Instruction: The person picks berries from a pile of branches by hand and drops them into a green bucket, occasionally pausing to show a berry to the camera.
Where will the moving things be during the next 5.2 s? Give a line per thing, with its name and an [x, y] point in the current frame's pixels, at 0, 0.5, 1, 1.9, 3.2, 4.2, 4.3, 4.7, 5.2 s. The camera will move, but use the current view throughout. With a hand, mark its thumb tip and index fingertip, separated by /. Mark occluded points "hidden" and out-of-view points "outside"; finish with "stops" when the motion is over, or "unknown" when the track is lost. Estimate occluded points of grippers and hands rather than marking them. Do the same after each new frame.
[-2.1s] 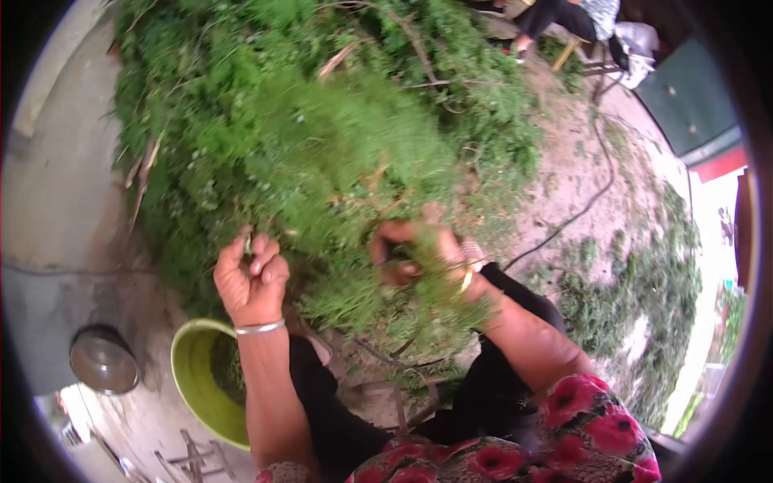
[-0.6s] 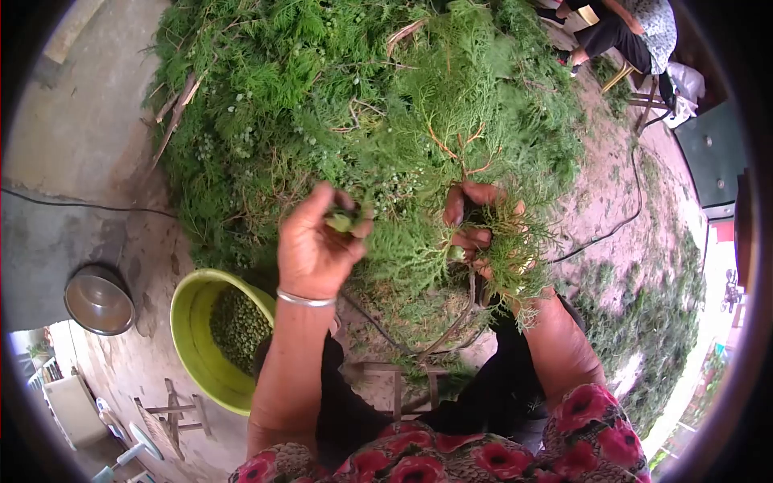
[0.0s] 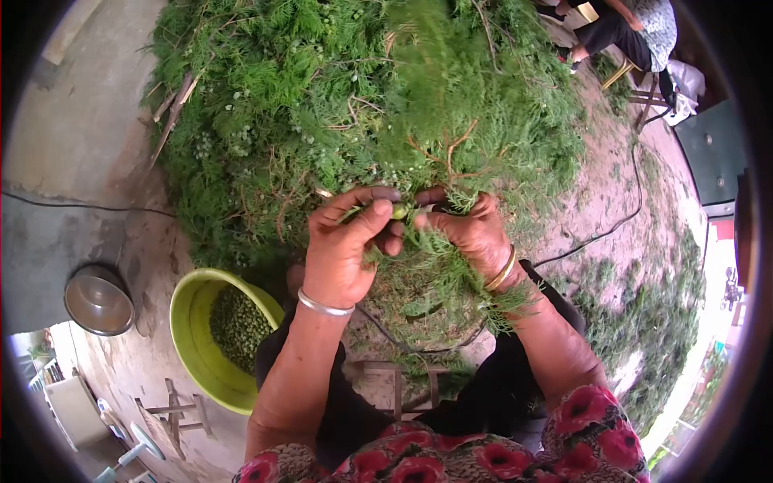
feathery green cypress branch: [447, 163] [439, 164] [453, 167] [421, 171] [463, 160] [421, 183] [416, 180] [482, 160] [473, 159]
handful of green berries: [393, 213] [408, 219] [413, 222] hidden [401, 211] [383, 218] [382, 220] [376, 243] [411, 242]
left hand: [385, 205]/[390, 193] [417, 227]/[406, 216] [403, 209]/[404, 206] [403, 251]/[403, 231] [399, 218]/[402, 210] [378, 203]/[381, 212] [370, 206]/[377, 217] [372, 214]/[374, 204] [406, 225]/[413, 222]
right hand: [419, 217]/[420, 203] [426, 219]/[427, 212] [434, 213]/[421, 203] [418, 230]/[418, 221] [467, 177]/[453, 203] [440, 221]/[436, 246] [438, 225]/[438, 252] [490, 181]/[484, 204] [481, 169]/[470, 188]

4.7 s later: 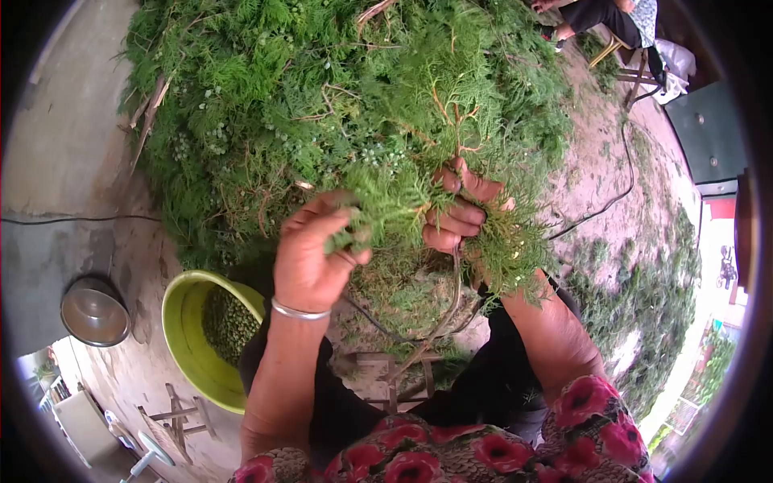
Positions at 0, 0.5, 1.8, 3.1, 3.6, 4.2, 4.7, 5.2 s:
feathery green cypress branch: [453, 142] [445, 142] [348, 119] [424, 148] [382, 134] [416, 101] hidden hidden
handful of green berries: [343, 239] [379, 236] hidden hidden hidden hidden hidden hidden
left hand: [337, 207]/[339, 197] [372, 218]/[381, 214] [248, 197]/[263, 204] [309, 325]/[278, 288] [370, 267]/[368, 238] [480, 219]/[475, 205] [422, 207]/[407, 187] [392, 199]/[383, 197]
right hand: [463, 165]/[457, 191] [455, 152]/[443, 173] [391, 189]/[402, 189] [446, 195]/[410, 242] [433, 194]/[429, 210] [433, 307]/[425, 296] [450, 328]/[441, 315] [445, 318]/[443, 299]

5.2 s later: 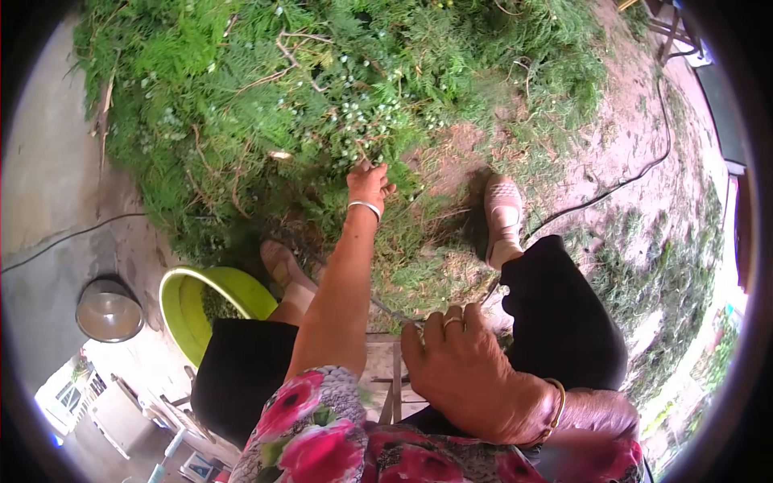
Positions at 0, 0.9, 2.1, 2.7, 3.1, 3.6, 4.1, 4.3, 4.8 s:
berry-laden cypress branch: [332, 91] [325, 94] [350, 373] hidden outside outside outside outside outside
left hand: [384, 164]/[374, 160] [289, 115]/[283, 107] [409, 443]/[400, 399] outside outside/[282, 468] outside outside outside outside
right hand: [434, 359]/[433, 333] [425, 331]/[421, 308] [367, 327]/[367, 322] unknown

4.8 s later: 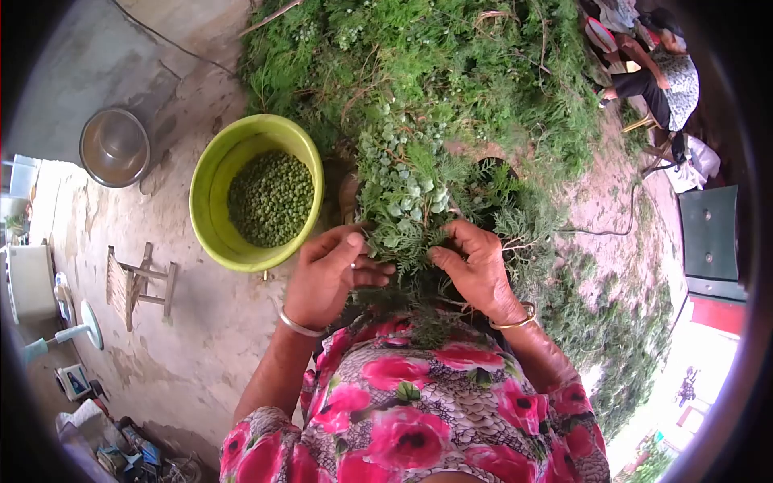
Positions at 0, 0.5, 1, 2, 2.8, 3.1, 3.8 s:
left hand: [357, 237]/[370, 231] [357, 250]/[376, 240] [342, 253]/[331, 234] [338, 256]/[343, 239] [381, 248]/[388, 234] [364, 244]/[364, 232] [393, 257]/[388, 251]
right hand: [429, 250]/[443, 242] [419, 247]/[443, 252] [417, 255]/[440, 256] [437, 236]/[436, 238] [433, 245]/[437, 253] [429, 249]/[445, 259] [417, 250]/[447, 258]

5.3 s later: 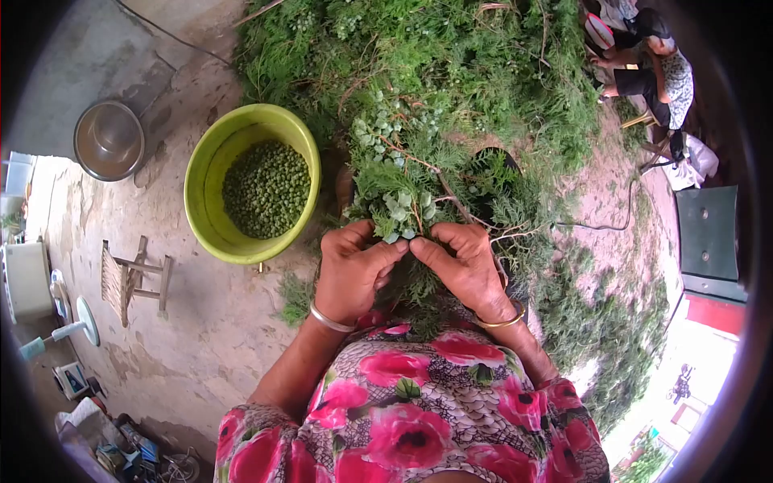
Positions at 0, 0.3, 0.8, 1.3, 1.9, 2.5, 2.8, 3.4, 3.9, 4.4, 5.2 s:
left hand: [402, 242]/[382, 254] [385, 240]/[373, 252] [383, 252]/[379, 241] [400, 249]/[382, 245] [368, 237]/[371, 232] [376, 237]/[381, 241] [391, 239]/[392, 238] [392, 236]/[385, 234] [385, 240]/[390, 243] [393, 240]/[393, 238] [407, 261]/[406, 247]

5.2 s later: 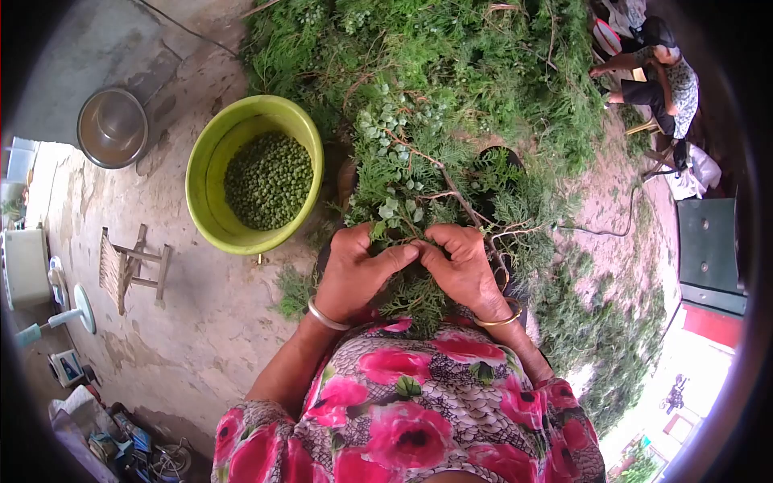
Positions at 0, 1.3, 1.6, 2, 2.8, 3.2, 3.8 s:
left hand: [407, 254]/[407, 240] [244, 164]/[234, 152] [369, 240]/[362, 224] [380, 249]/[373, 243] [376, 245]/[374, 228] [405, 231]/[383, 216] [396, 240]/[391, 229]
right hand: [415, 245]/[433, 251] [412, 248]/[428, 242] [411, 249]/[423, 242] [412, 254]/[423, 245] [412, 250]/[421, 240] [412, 252]/[416, 253] [421, 253]/[422, 240]

